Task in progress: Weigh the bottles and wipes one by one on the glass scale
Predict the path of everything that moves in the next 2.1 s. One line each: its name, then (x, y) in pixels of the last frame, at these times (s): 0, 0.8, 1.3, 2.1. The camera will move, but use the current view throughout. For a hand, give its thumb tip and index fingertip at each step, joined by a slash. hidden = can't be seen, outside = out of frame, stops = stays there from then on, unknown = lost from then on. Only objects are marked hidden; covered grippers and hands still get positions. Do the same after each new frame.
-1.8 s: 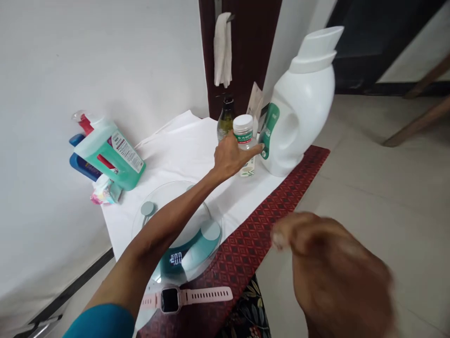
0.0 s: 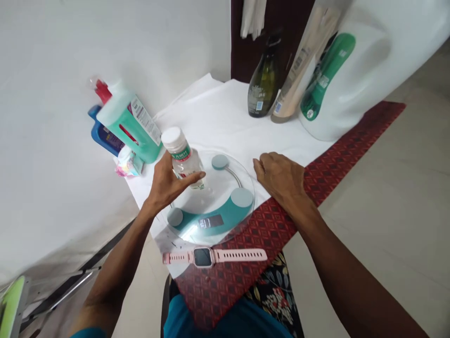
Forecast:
small clear bottle with white cap: (184, 161) (174, 112) (168, 87) (168, 87)
dark green pump bottle: (263, 83) (263, 83) (263, 83) (214, 106)

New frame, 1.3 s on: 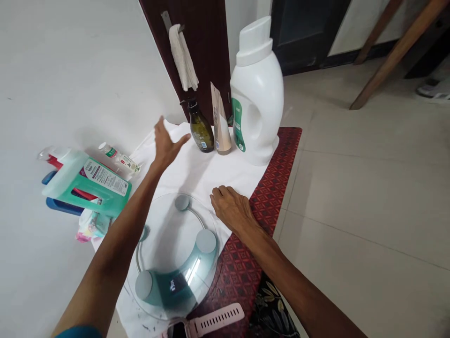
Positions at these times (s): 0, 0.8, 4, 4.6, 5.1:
dark green pump bottle: (200, 128) (154, 168) (117, 170) stops
beige tube: (220, 120) (220, 120) (204, 122) (127, 216) (126, 216)
left hand: (189, 134)/(164, 119) (161, 154)/(147, 155) (217, 124)/(196, 115) (163, 230)/(143, 204) (138, 242)/(117, 196)

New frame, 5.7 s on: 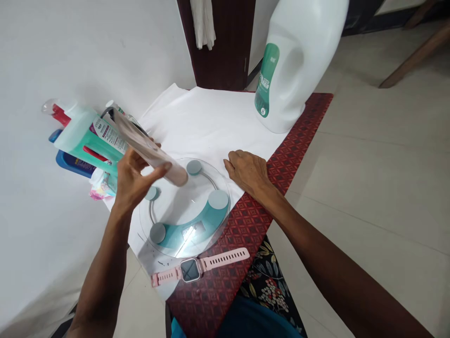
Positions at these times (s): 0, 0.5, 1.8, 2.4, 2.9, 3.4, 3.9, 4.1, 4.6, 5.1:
beige tube: (151, 152) hidden (138, 89) stops
large white detergent bottle: (299, 58) (299, 58) (282, 40) (172, 86) (132, 161) (135, 156) (132, 155) (135, 150) (169, 85) hidden

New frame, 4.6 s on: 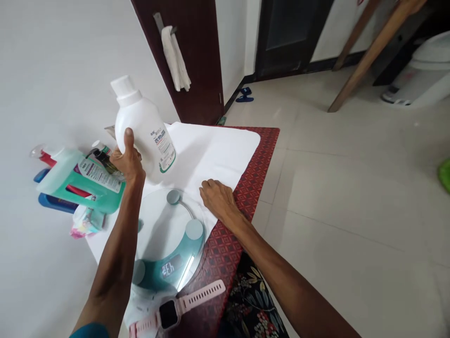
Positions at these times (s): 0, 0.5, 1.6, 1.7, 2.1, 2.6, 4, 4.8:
colorful pack of wipes: (87, 222) (87, 222) (87, 217) (85, 219) (74, 251) (153, 235) (236, 127) (238, 145)

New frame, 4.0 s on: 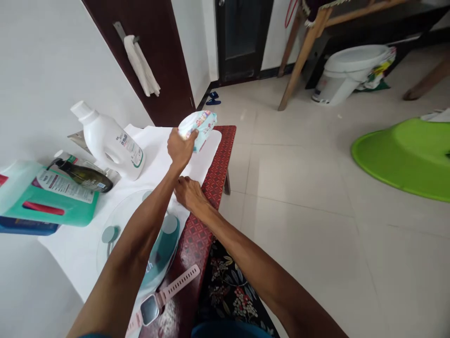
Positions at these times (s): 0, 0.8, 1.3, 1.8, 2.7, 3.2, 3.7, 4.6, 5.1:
colorful pack of wipes: (198, 128) (204, 143) stops
translucent jug of green liquid: (46, 195) (46, 195) (49, 198) (10, 234) (69, 218) (71, 212) (69, 217) (160, 113) (166, 120)
left hand: (196, 131)/(185, 132) (95, 199)/(79, 199) (36, 197)/(43, 210) outside/(6, 265) (51, 247)/(62, 273) outside/(14, 296) (0, 263)/(43, 269) (136, 102)/(147, 122) (141, 132)/(140, 140)

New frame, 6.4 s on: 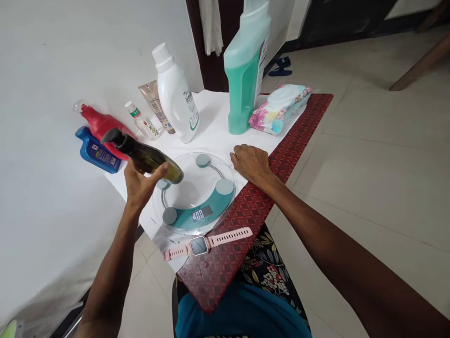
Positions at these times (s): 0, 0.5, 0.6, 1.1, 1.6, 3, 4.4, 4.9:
dark green pump bottle: (149, 159) (173, 168) (173, 168) (173, 168) (173, 164) (253, 109) (255, 113) (255, 113)
large white detergent bottle: (176, 98) (176, 98) (176, 98) (176, 98) (176, 98) (176, 98) (144, 116) (152, 152)
left hand: (168, 162)/(152, 158) (190, 175)/(172, 166) (192, 177)/(172, 164) (158, 180)/(143, 161) (193, 175)/(170, 165) (274, 123)/(241, 107) (132, 115)/(132, 143) (141, 168)/(148, 186)
right hand: (233, 153)/(235, 156) (234, 154)/(236, 155) (233, 153)/(236, 156) (234, 153)/(237, 156) (234, 151)/(234, 152) (243, 172)/(241, 175) (242, 173)/(244, 179) (241, 174)/(243, 178)

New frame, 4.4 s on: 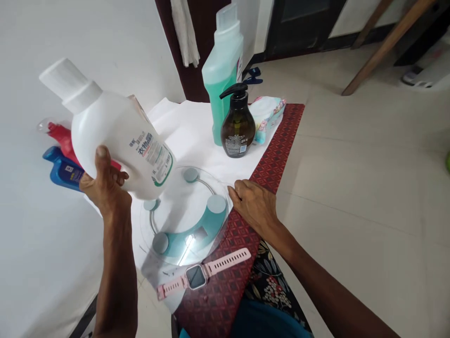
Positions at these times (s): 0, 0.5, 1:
large white detergent bottle: (120, 139) (131, 179) (131, 177)
left hand: (101, 143)/(106, 172) (116, 209)/(128, 224) (75, 254)/(100, 248)
right hand: (231, 188)/(234, 194) (230, 189)/(232, 193) (224, 168)/(238, 186)

